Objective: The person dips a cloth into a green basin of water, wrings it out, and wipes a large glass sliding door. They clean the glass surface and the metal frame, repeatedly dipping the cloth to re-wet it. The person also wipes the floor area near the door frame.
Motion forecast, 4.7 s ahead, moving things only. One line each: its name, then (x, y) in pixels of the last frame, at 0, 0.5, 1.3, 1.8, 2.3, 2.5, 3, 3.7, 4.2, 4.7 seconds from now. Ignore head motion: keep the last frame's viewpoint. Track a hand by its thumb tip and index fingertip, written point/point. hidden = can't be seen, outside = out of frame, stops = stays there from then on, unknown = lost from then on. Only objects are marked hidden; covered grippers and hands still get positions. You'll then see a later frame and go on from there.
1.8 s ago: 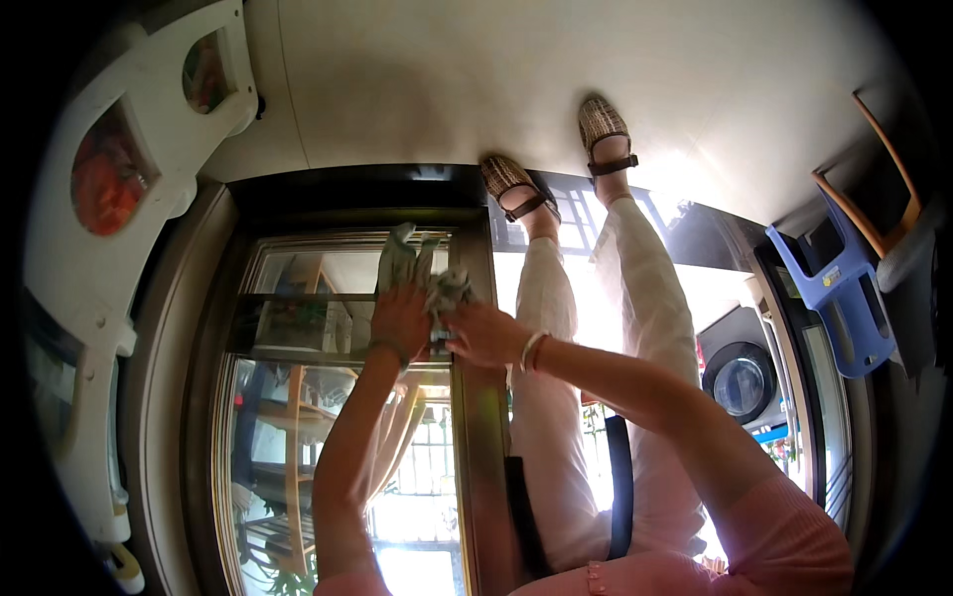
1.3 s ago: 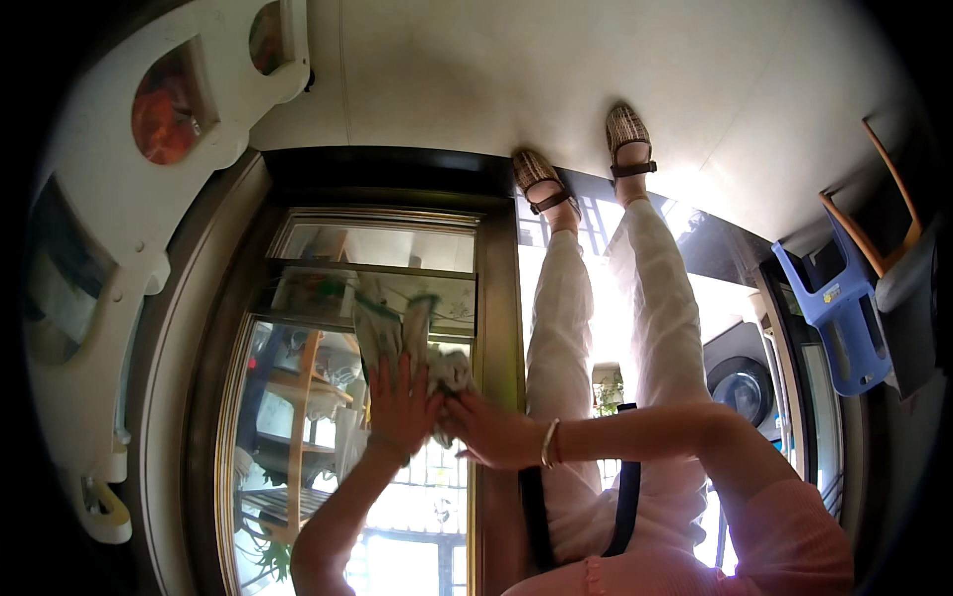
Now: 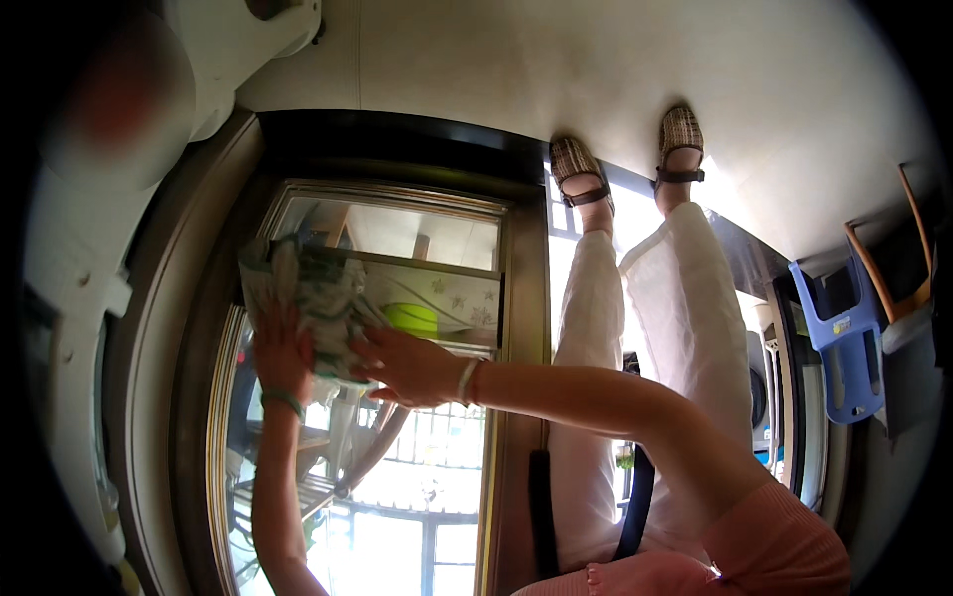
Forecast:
grey-green cleaning cloth: (313, 301) (438, 470) (448, 243) (317, 283) (397, 445) (439, 505) outside outside outside outside
brown-framed glass sliding door: (357, 499) (357, 499) (357, 499) (357, 499) (357, 499) (357, 499) (357, 499) (357, 499) (357, 499) (349, 519)
left hand: (306, 334)/(294, 308) (448, 525)/(436, 490) (446, 271)/(438, 242) (311, 309)/(307, 277) (403, 492)/(391, 459) (444, 541)/(435, 516) (521, 584)/(556, 557) outside outside outside
right hand: (373, 398)/(356, 370) (497, 540)/(480, 527) (478, 298)/(479, 293) (359, 372)/(352, 345) (451, 517)/(442, 509) (476, 543)/(463, 531) outside outside outside outside

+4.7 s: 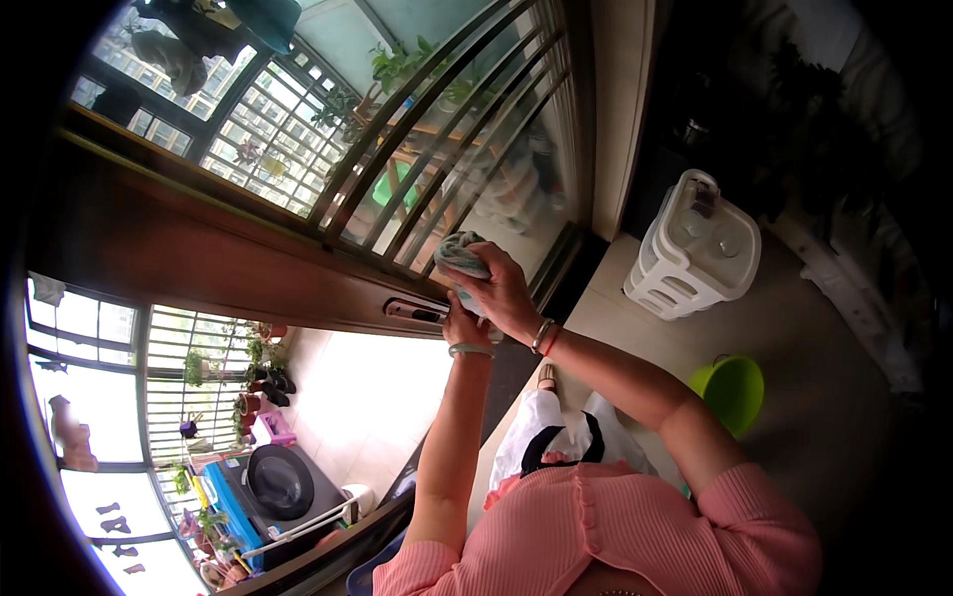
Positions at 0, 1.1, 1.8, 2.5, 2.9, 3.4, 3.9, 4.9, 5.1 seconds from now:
grey-green cleaning cloth: (465, 268) (484, 287) (566, 164) (561, 138) (560, 136) (566, 138) stops
brown-framed glass sliding door: (417, 149) (380, 220) (361, 233) (369, 237) (334, 314) (315, 379) (302, 394) (299, 403) (293, 409)
brown-framed glass sliding door: hidden hidden (493, 60) (468, 79) (463, 88) (456, 116) (434, 125) (431, 118) (430, 115)
left hand: (445, 289)/(461, 285) (413, 346)/(429, 339) (443, 315)/(452, 305) (554, 198)/(555, 174) (506, 243)/(509, 226) (475, 278)/(472, 260) (455, 310)/(456, 294) (450, 327)/(448, 307) (449, 328)/(447, 308)
right hand: (453, 269)/(465, 256) (479, 261)/(478, 262) (564, 122)/(566, 130) (540, 91)/(559, 113) (537, 88)/(556, 109) (542, 83)/(559, 102) stops

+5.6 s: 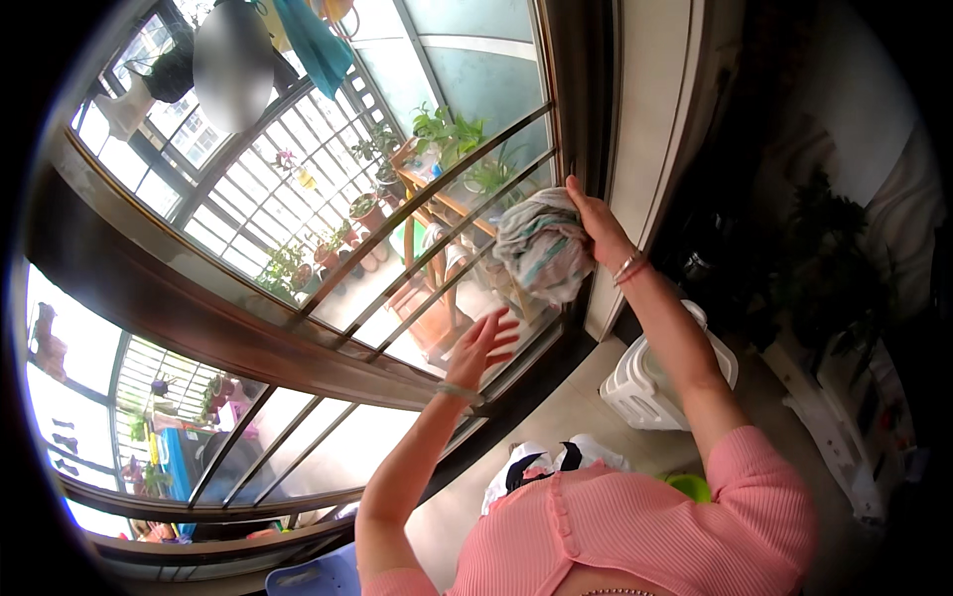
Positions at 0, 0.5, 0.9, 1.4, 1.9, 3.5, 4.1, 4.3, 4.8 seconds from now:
grey-green cleaning cloth: (542, 244) (407, 193) (315, 140) (284, 162) hidden hidden (338, 31) (326, 0) hidden
left hand: (490, 317)/(504, 310) (412, 230)/(410, 187) (300, 195)/(285, 194) (281, 233)/(233, 218) unknown
right hand: (572, 177)/(553, 204) (455, 302)/(450, 227) (326, 219)/(306, 159) (298, 199)/(267, 174) unknown

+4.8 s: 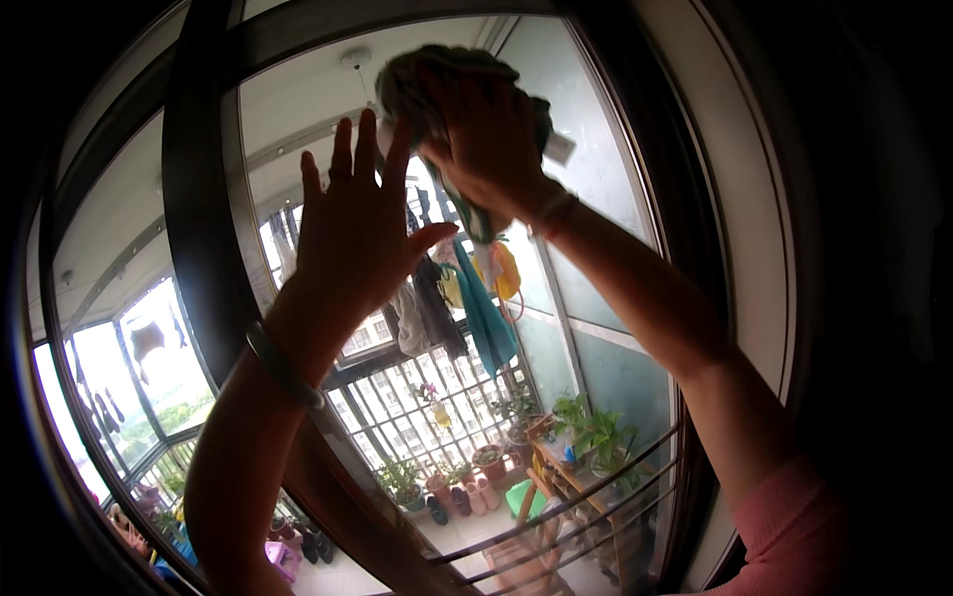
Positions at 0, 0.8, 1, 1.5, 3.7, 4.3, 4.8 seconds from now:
grey-green cleaning cloth: (462, 119) (440, 68) (499, 177) (598, 391) (657, 353) (661, 391) hidden
left hand: (443, 230)/(408, 123) (432, 206)/(386, 111) (431, 246)/(371, 165) (470, 336)/(468, 227) (482, 244)/(493, 165) (581, 544)/(589, 503) (574, 520)/(589, 482)
right hand: (419, 146)/(423, 74) (400, 68)/(400, 24) (467, 218)/(463, 156) (579, 425)/(586, 380) (635, 398)/(656, 346) (645, 407)/(667, 371) unknown

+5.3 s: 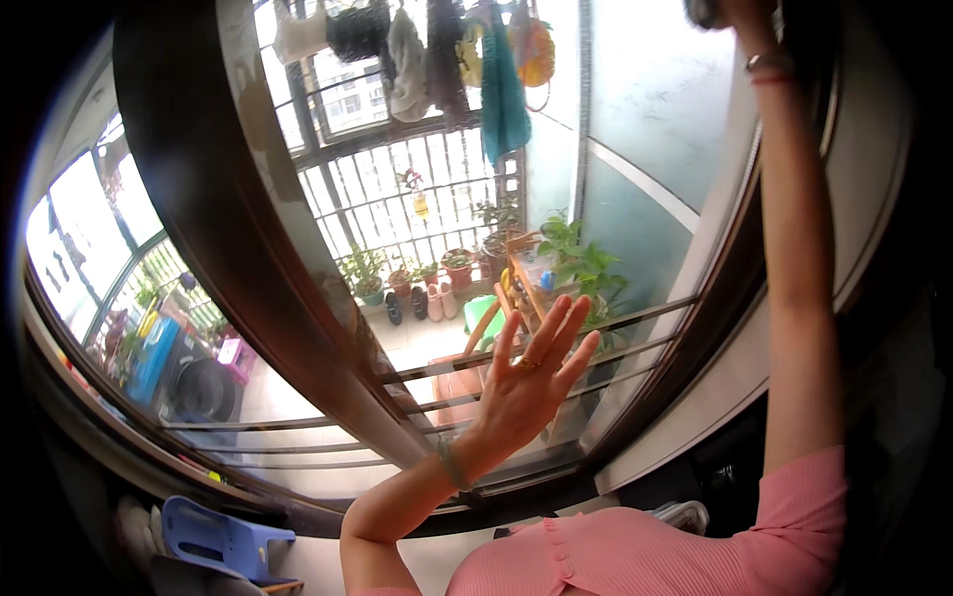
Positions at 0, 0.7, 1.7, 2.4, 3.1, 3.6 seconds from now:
grey-green cleaning cloth: hidden (581, 342) (403, 51) (478, 361) (460, 267) (434, 115)
left hand: (544, 370)/(587, 338) (507, 403)/(509, 372) (514, 395)/(506, 360) (531, 428)/(505, 383) unknown

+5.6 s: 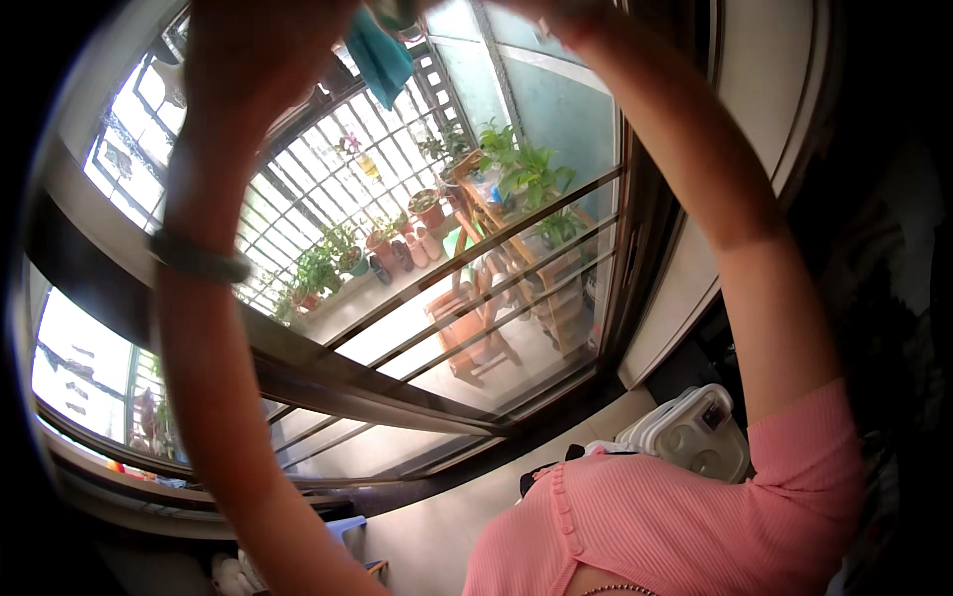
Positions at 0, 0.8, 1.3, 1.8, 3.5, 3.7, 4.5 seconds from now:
grey-green cleaning cloth: (395, 15) (521, 276) outside outside hidden outside (512, 288)
right hand: outside (535, 307)/(524, 290) outside outside unknown

